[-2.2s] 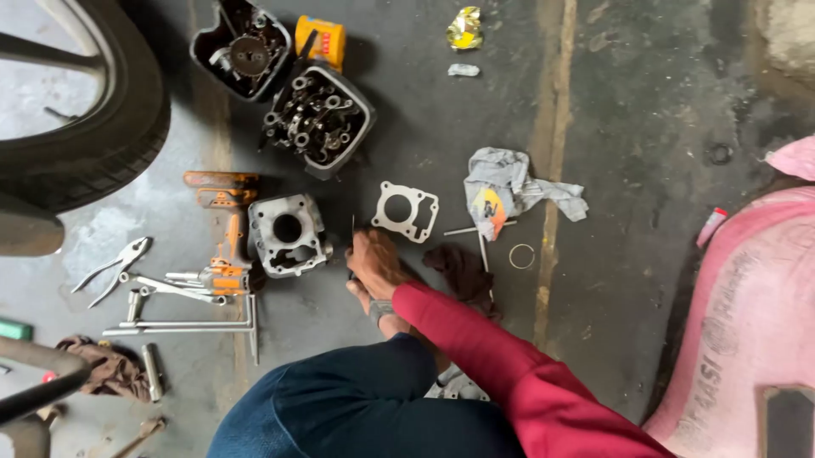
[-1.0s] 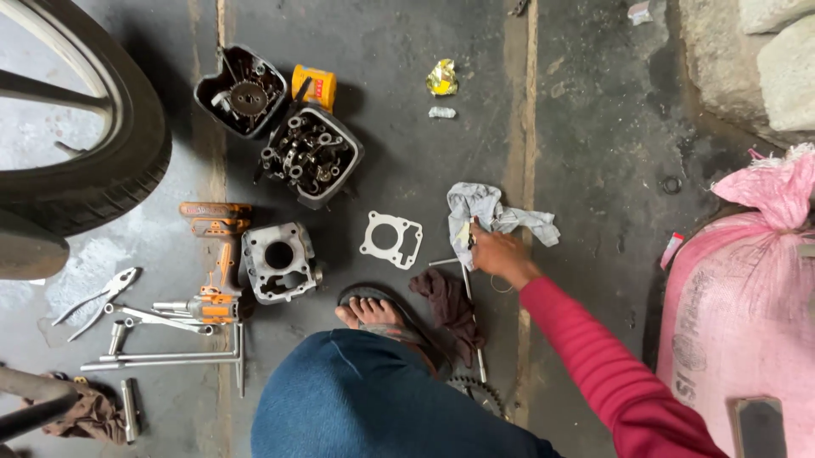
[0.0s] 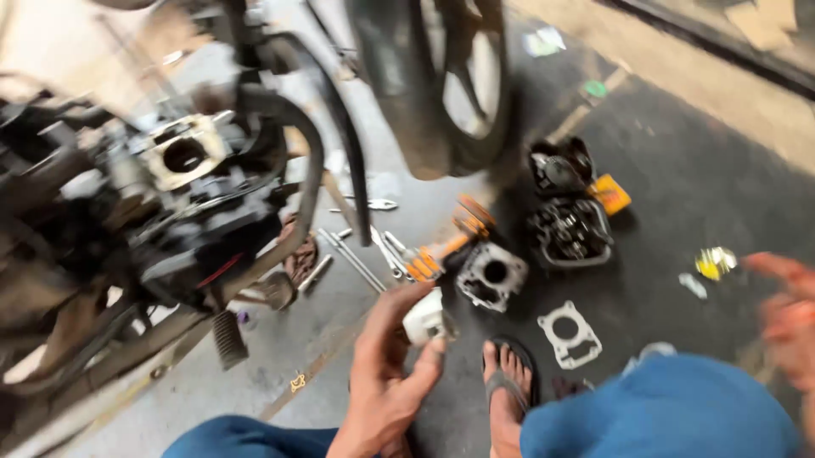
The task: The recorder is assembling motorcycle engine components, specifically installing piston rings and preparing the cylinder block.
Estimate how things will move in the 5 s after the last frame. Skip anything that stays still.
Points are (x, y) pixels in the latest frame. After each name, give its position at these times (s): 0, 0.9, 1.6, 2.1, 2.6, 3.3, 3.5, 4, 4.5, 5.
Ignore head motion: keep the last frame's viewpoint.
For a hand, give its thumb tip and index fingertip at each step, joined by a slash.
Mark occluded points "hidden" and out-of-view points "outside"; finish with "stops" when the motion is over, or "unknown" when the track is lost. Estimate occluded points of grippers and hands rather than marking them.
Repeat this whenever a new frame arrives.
silver piston: (428, 318) (389, 337) (393, 335) (404, 331) (403, 331) (404, 333) (405, 332) (405, 336) (402, 337) (409, 334)
small green-handled screwdriver: hidden hidden hidden (437, 350) (437, 352) (454, 325) (464, 337) hidden hidden hidden
left hand: (438, 339)/(422, 285) (403, 364)/(394, 302) (411, 360)/(397, 298) (422, 353)/(401, 295) (422, 350)/(401, 296) (418, 353)/(408, 303) (414, 354)/(414, 305) (418, 358)/(419, 305) (416, 359)/(410, 304) (426, 355)/(409, 301)
right hand: (750, 337)/(718, 285) (446, 367)/(427, 342) (452, 365)/(431, 339) (460, 376)/(443, 341) (458, 379)/(454, 346) (476, 343)/(461, 315) (467, 346)/(452, 322) (463, 367)/(432, 336) (468, 371)/(437, 337) (453, 373)/(442, 341)

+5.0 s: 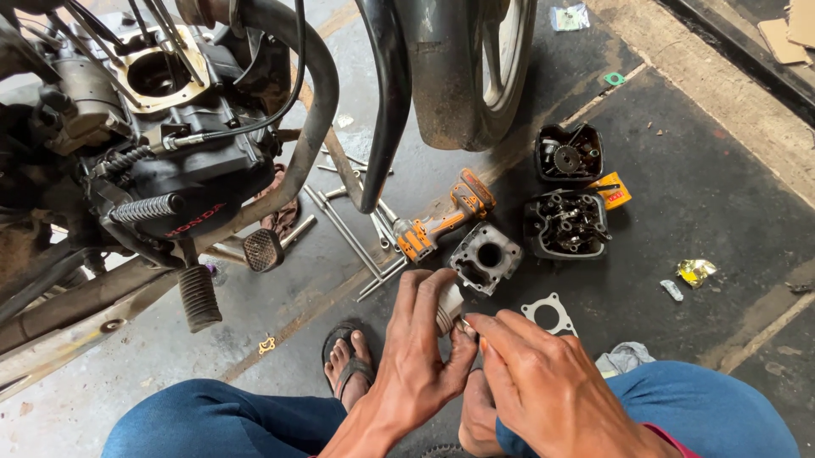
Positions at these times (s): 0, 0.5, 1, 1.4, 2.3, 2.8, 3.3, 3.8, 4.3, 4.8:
silver piston: (448, 307) (440, 308) (442, 307) (443, 307) (439, 306) (441, 307) (451, 306) (429, 310) (391, 328) (413, 341)
small green-handled screwdriver: hidden hidden (519, 361) (512, 365) hidden hidden (510, 366) (517, 331) (463, 339) (478, 375)
left hand: (464, 329)/(454, 272) (456, 328)/(449, 275) (457, 327)/(452, 277) (457, 326)/(452, 274) (453, 326)/(447, 275) (454, 327)/(447, 276) (461, 325)/(453, 273) (432, 320)/(443, 274) (365, 265)/(405, 306) (385, 270)/(428, 321)
right hand: (490, 351)/(477, 317) (491, 350)/(474, 317) (489, 347)/(473, 314) (485, 346)/(471, 315) (483, 347)/(468, 314) (484, 345)/(468, 315) (485, 343)/(474, 314) (507, 332)/(488, 311) (485, 363)/(462, 328) (456, 374)/(468, 354)

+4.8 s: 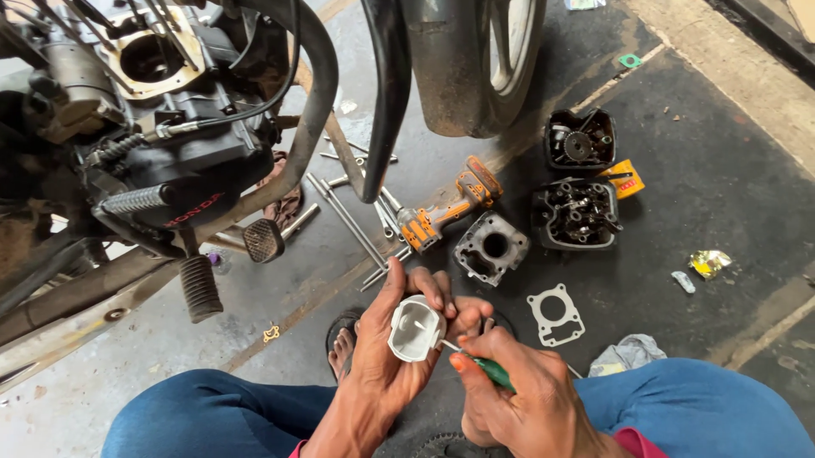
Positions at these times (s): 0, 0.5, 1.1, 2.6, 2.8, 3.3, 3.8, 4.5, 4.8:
silver piston: (416, 329) (423, 335) (416, 341) (454, 323) (455, 329) (460, 333) (456, 326) (472, 321) (461, 330)
small green-handled screwdriver: (483, 365) (491, 366) (477, 371) (550, 312) (545, 312) (539, 317) (521, 306) hidden hidden
left hand: (388, 257)/(432, 310) (380, 257)/(432, 310) (383, 264)/(419, 322) (466, 367)/(469, 280) (469, 370)/(478, 294) (468, 373)/(479, 303) (500, 361)/(472, 290) (464, 310)/(456, 330) (479, 298)/(468, 309)
right hand: (460, 363)/(473, 343) (462, 352)/(467, 344) (451, 358)/(460, 358) (566, 315)/(534, 310) (561, 316)/(530, 316) (555, 327)/(530, 317) (530, 320)/(522, 306) (501, 337)/(507, 333) (490, 336)/(499, 338)

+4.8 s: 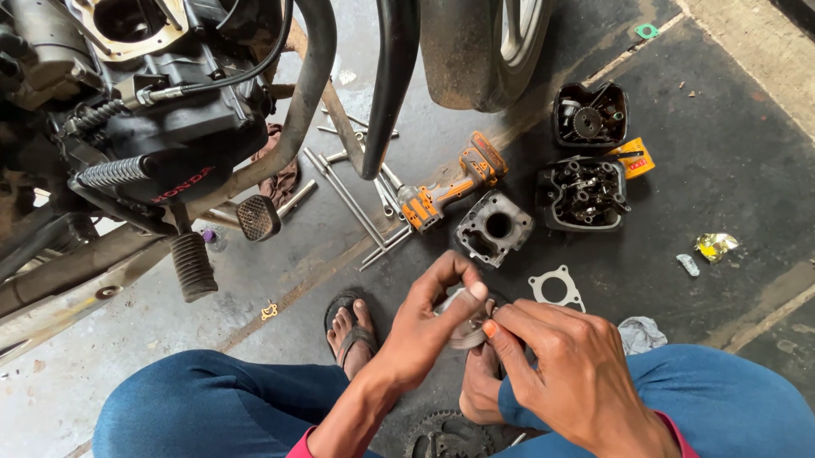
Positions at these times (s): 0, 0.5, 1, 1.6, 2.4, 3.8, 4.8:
silver piston: (465, 319) (456, 316) (451, 317) (445, 322) (442, 323) (456, 374) (468, 358)
left hand: (484, 287)/(472, 298) (438, 253)/(477, 305) (430, 255)/(471, 303) (430, 276)/(463, 302) (417, 281)/(449, 303) (440, 335)/(483, 306) (487, 401)/(495, 326)
right hand: (495, 327)/(504, 329) (489, 327)/(490, 331) (485, 329)/(485, 322) (486, 332)/(474, 309) (487, 329)/(468, 306) (488, 380)/(474, 357) (505, 378)/(500, 369)

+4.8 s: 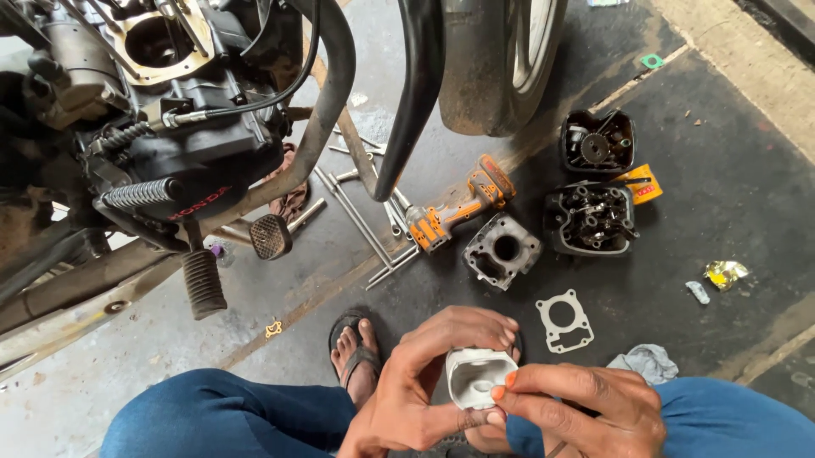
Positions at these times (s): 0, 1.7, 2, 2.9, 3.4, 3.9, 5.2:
silver piston: (480, 379) hidden (495, 288) (517, 220) (517, 226) (518, 220) (505, 224)
small green-handled screwdriver: hidden (636, 379) (642, 378) (665, 375) stops
right hand: (516, 400)/(511, 390) (621, 373)/(633, 376) (618, 341)/(630, 340) (566, 356)/(568, 348) (568, 365)/(576, 358) (643, 369)/(654, 366) (763, 279)/(757, 253)

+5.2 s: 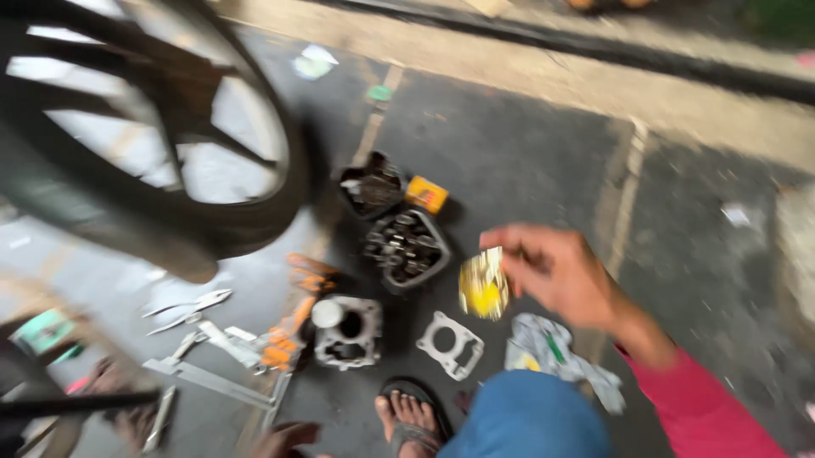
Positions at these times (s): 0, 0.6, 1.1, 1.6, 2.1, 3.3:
gold foil packet with yellow label: (484, 284) outside outside outside outside outside
left hand: outside/(319, 428) outside outside outside outside outside
right hand: (506, 264)/(489, 244) outside outside outside outside outside

